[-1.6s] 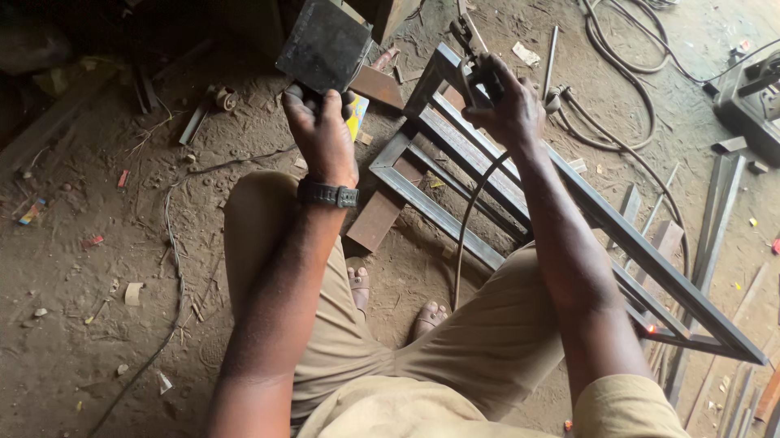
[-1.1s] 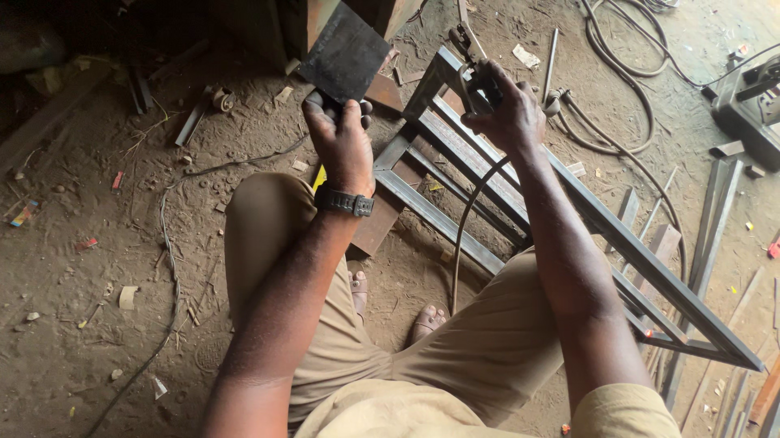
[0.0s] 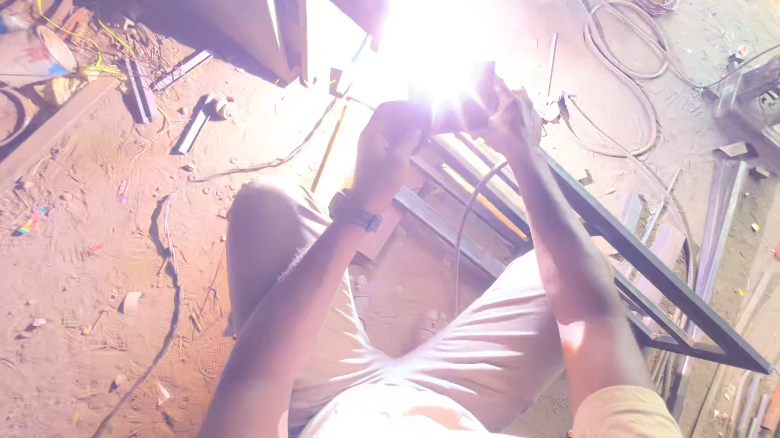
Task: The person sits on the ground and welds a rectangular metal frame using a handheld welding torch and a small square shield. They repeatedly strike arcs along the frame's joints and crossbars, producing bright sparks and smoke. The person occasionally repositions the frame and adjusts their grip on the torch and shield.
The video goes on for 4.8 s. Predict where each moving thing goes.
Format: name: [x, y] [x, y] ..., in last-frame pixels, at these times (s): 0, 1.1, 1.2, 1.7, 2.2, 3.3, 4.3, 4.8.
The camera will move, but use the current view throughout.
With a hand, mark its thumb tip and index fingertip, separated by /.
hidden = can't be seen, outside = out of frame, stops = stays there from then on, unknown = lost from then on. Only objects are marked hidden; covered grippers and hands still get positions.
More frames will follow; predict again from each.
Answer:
small square dark welding shield: [452, 97] [437, 87] [444, 91] [382, 64] [375, 60] [365, 65] [446, 105] [364, 64]
welding torch (electrode holder) with cable: hidden [477, 76] [476, 76] [469, 75] [470, 78] [464, 84] [417, 136] [395, 161]
left hand: [414, 131]/[415, 110] [409, 123]/[409, 102] [415, 126]/[417, 106] [378, 115]/[368, 97] [371, 107]/[362, 96] [362, 108]/[354, 102] [413, 129]/[416, 115] [359, 109]/[351, 97]
right hand: [462, 114]/[487, 77] [462, 130]/[487, 66] [462, 128]/[487, 65] [460, 129]/[481, 67] [463, 131]/[484, 70] [457, 134]/[476, 73] [457, 141]/[478, 89] [391, 147]/[386, 162]

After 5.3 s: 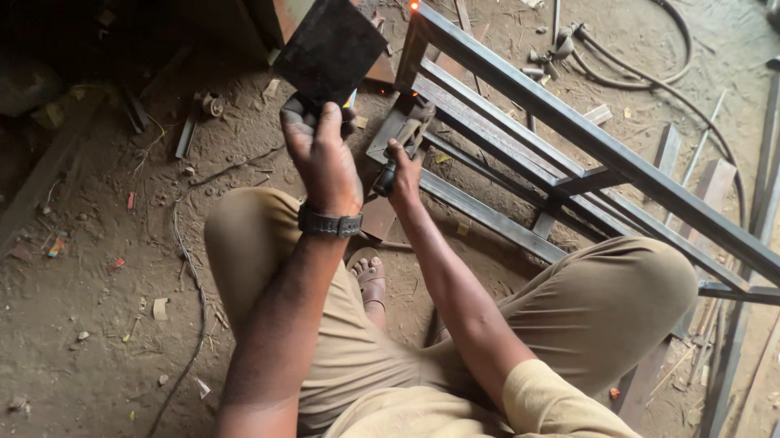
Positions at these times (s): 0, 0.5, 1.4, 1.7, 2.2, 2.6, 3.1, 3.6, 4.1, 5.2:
small square dark welding shield: [329, 50] [352, 71] [456, 131] [458, 130] [450, 129] [417, 110] [373, 85] [448, 128] [443, 128] [406, 98]
welding torch (electrode holder) with cable: [403, 146] [409, 141] [395, 175] [391, 175] [387, 176] [396, 163] [407, 145] [383, 179] [384, 179] [400, 145]
left hand: [328, 104]/[318, 92] [345, 119]/[333, 108] [425, 152]/[424, 135] [428, 150]/[429, 134] [421, 149]/[422, 134] [425, 155]/[426, 154] [367, 126]/[355, 114] [417, 149]/[416, 134] [414, 150]/[415, 134] [385, 133]/[377, 118]

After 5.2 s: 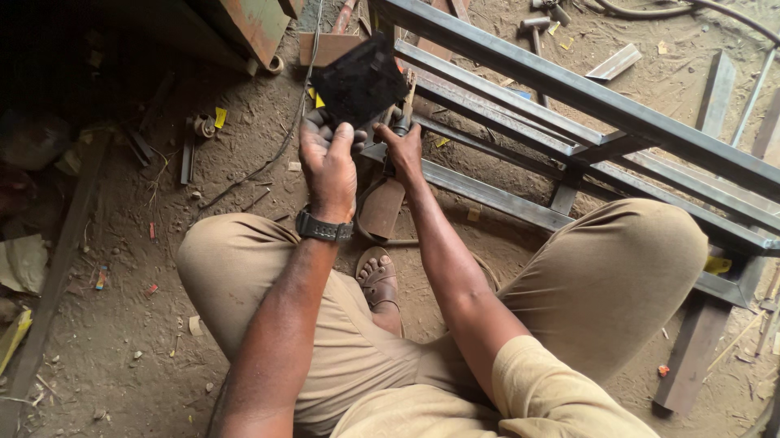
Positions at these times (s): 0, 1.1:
small square dark welding shield: [360, 82] [316, 82]
left hand: [345, 126]/[335, 111] [317, 125]/[306, 116]

